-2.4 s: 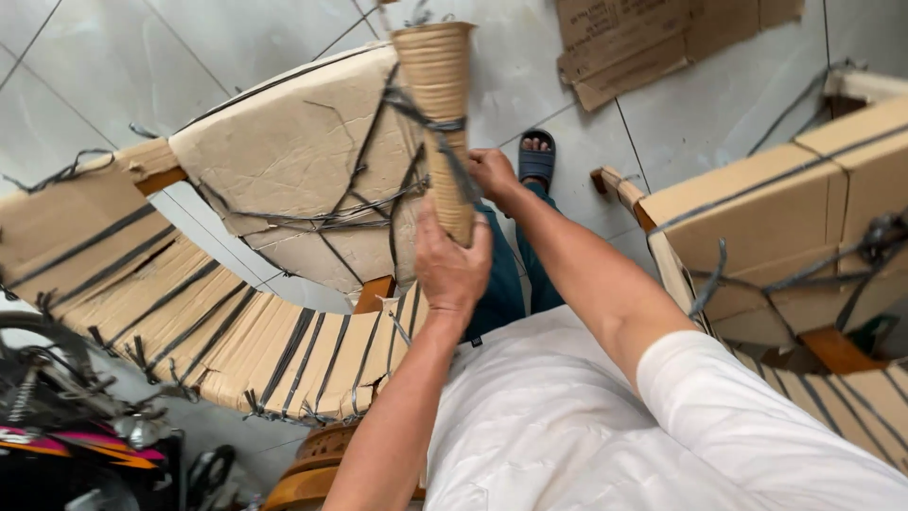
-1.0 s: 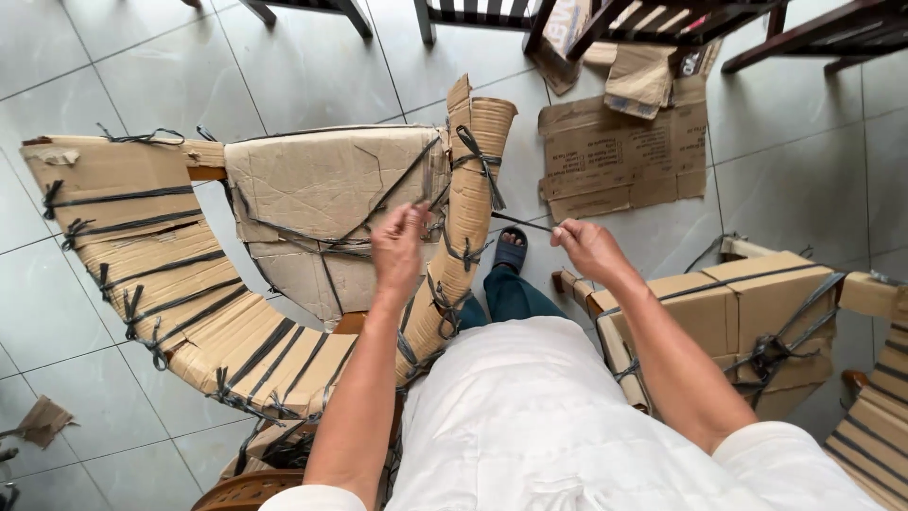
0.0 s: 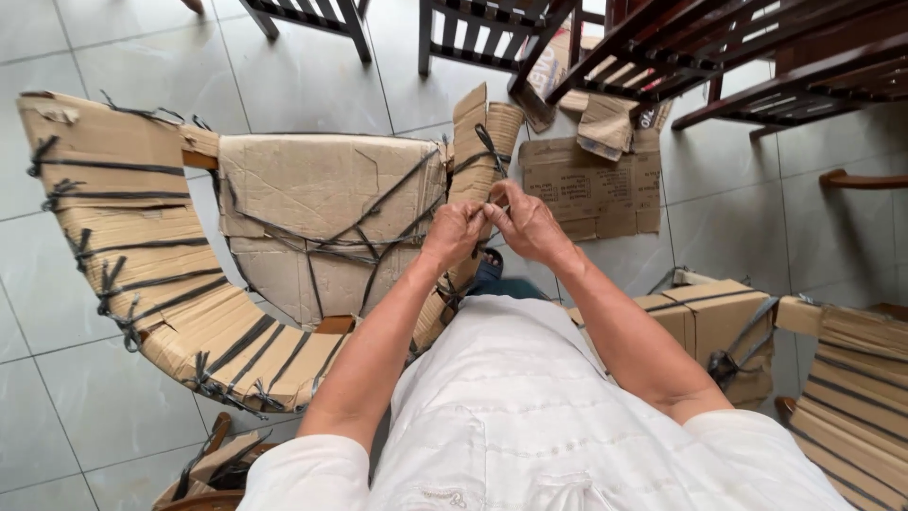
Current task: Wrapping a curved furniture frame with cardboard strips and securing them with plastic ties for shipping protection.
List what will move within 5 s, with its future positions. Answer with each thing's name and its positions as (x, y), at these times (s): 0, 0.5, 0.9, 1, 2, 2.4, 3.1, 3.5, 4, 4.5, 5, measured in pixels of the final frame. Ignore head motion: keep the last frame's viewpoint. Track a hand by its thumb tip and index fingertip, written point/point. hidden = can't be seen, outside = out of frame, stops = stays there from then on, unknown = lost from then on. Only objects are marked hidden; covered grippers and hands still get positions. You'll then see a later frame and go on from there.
left hand: (485, 210)/(495, 215) (486, 209)/(480, 226) (472, 187)/(473, 210) (470, 187)/(473, 209) (479, 214)/(482, 217) (460, 222)/(463, 228) (496, 212)/(498, 210) (491, 209)/(490, 209) (477, 200)/(476, 193) (478, 214)/(468, 191) (474, 213)/(471, 192)
right hand: (487, 206)/(493, 196) (498, 210)/(480, 181) (494, 210)/(485, 195) (486, 215)/(480, 203) (496, 203)/(490, 199) (526, 221)/(527, 225) (511, 186)/(499, 191) (501, 200)/(486, 199) (492, 200)/(488, 202) (490, 203)/(486, 201) (489, 208)/(488, 212)

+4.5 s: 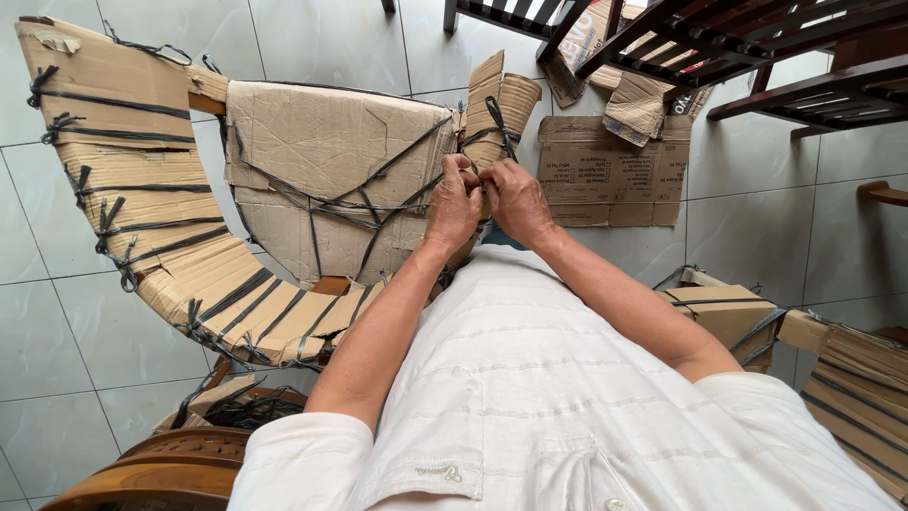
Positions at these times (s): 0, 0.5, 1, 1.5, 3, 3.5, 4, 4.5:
long black plastic tie: hidden hidden hidden hidden hidden (307, 242) (356, 217) (362, 204)
left hand: (476, 191)/(467, 166) (472, 189)/(470, 168) (485, 199)/(482, 189) (482, 197)/(479, 196) (337, 311)/(337, 314) (338, 314)/(335, 319) (334, 318)/(328, 317) (327, 320)/(324, 316)
right hand: (488, 181)/(484, 178) (487, 186)/(486, 190) (490, 184)/(486, 190) (493, 183)/(491, 187) (396, 207)/(389, 204) (371, 223)/(373, 221) (402, 231)/(400, 224) (409, 229)/(402, 209)

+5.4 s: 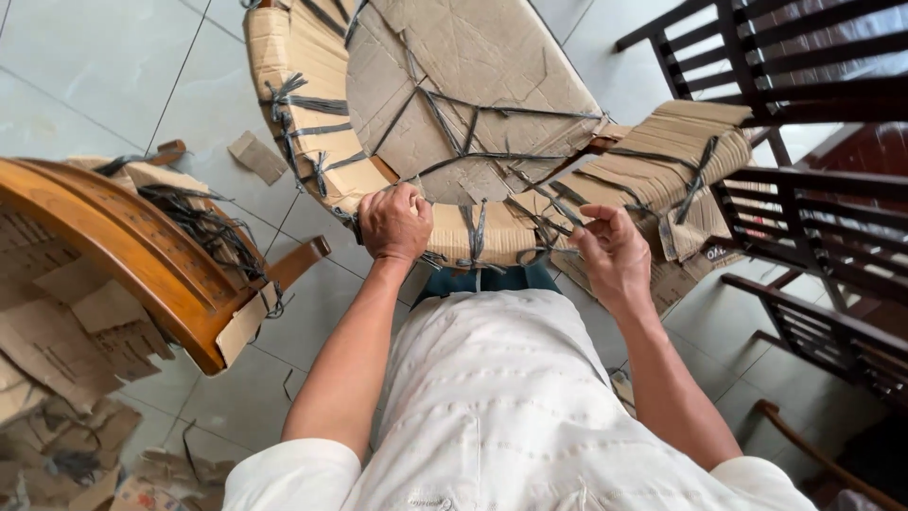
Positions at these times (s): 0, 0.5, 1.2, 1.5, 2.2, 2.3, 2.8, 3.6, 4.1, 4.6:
long black plastic tie: (560, 207) (563, 265) (571, 208) (464, 160) (472, 231) (454, 217) (378, 241) (448, 181) (449, 157) (403, 88)
left hand: (418, 202)/(415, 198) (551, 261)/(572, 233) (462, 220)/(452, 236) (469, 195)/(478, 207) (456, 246)/(453, 254) (401, 250)/(398, 261) (218, 268)/(227, 284) (277, 216)/(283, 236) (201, 142)/(218, 158) (221, 174)/(234, 182)
right hand: (578, 230)/(584, 209) (575, 275)/(577, 250) (703, 204)/(707, 190) (670, 161)/(675, 141) (516, 164)/(491, 180) (550, 131)/(535, 153) (625, 171)/(603, 167) (665, 109)/(652, 95) (640, 89)/(636, 71) (416, 92)/(411, 87)

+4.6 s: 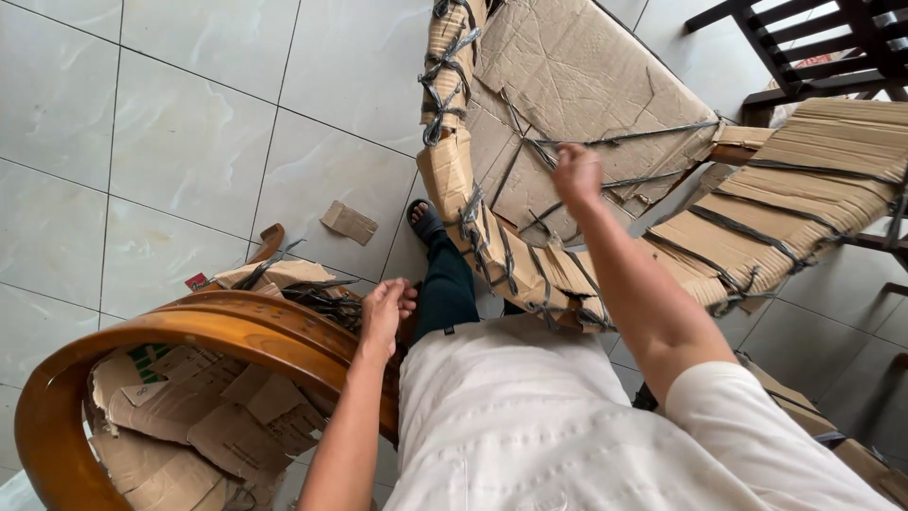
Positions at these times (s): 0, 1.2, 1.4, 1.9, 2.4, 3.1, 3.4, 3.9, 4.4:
long black plastic tie: (542, 153) (465, 147) (445, 158) (443, 181) (465, 163) (473, 141) (470, 147) (465, 158) (482, 151)
left hand: (401, 282)/(409, 285) (451, 140)/(464, 142) (394, 152)/(419, 151) (399, 159)/(421, 171) (462, 146)/(460, 158) (471, 137)/(470, 161) (487, 139)/(480, 172) (450, 172)/(465, 160) (470, 160)/(473, 160)
right hand: (557, 155)/(548, 149) (510, 177)/(517, 184) (514, 172)/(522, 181) (504, 169)/(510, 178) (485, 180)/(489, 186) (472, 178)/(483, 183) (453, 175)/(463, 182) (467, 157)/(472, 168) (494, 173)/(500, 180)

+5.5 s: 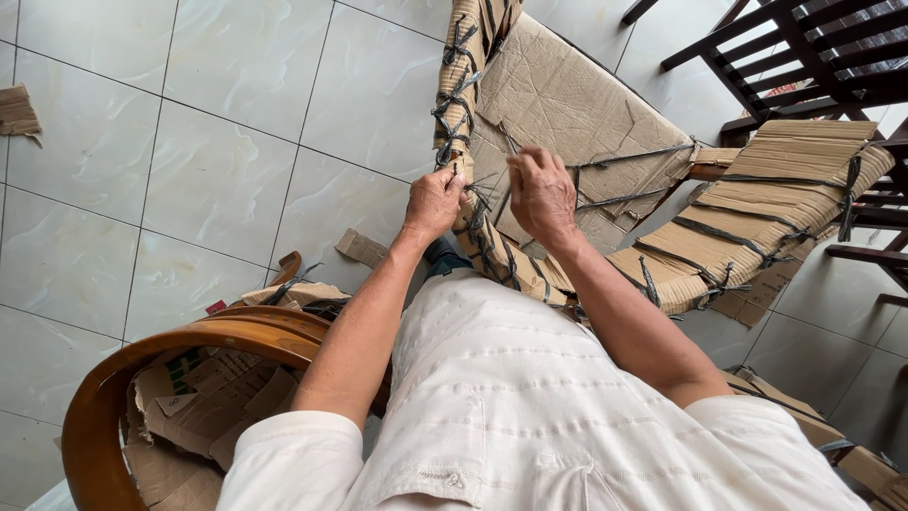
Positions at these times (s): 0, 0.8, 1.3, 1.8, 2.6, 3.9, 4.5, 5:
long black plastic tie: (482, 180) (455, 182) (457, 196) (463, 199) (466, 204) (461, 204) (467, 188) (480, 188)
left hand: (462, 175)/(469, 189) (452, 167)/(453, 187) (446, 180)/(442, 177) (453, 208)/(449, 207) (461, 216)/(456, 211) (438, 217)/(435, 226) (443, 194)/(445, 196) (466, 176)/(469, 182)
right hand: (510, 177)/(506, 166) (459, 192)/(462, 181) (466, 200)/(464, 203) (462, 197)/(462, 207) (461, 198)/(460, 211) (479, 190)/(486, 196) (488, 177)/(490, 186) (493, 184)/(494, 193)

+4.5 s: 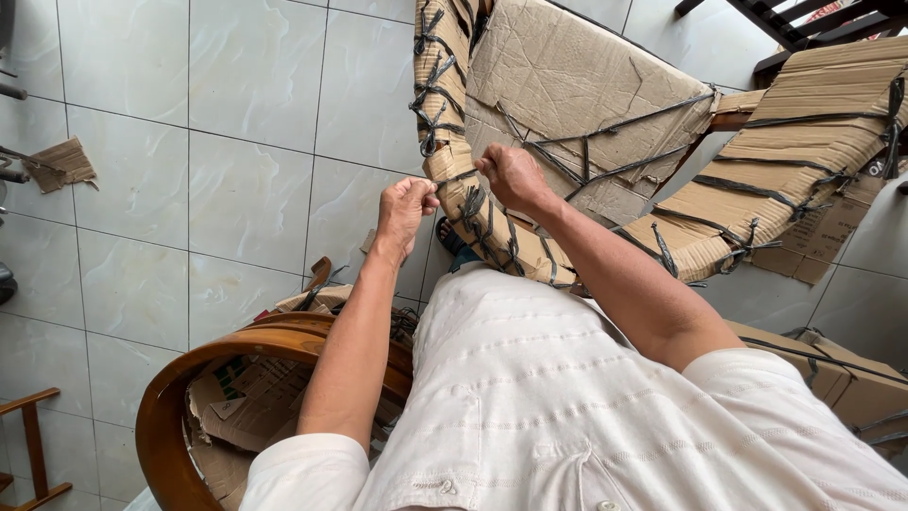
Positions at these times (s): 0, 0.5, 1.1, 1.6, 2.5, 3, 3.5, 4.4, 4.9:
left hand: (432, 186)/(436, 188) (451, 166)/(456, 171) (466, 178)/(466, 176) (456, 171)/(456, 174) (458, 171)/(456, 174) (460, 180)/(458, 180) (465, 184)/(462, 184) (453, 171)/(450, 172) (440, 189)/(436, 192)
right hand: (476, 163)/(481, 171) (484, 169)/(488, 178) (471, 152)/(465, 153) (463, 165)/(462, 174) (465, 161)/(462, 171) (467, 157)/(465, 169) (460, 154)/(461, 164) (455, 181)/(457, 182) (472, 165)/(475, 172)

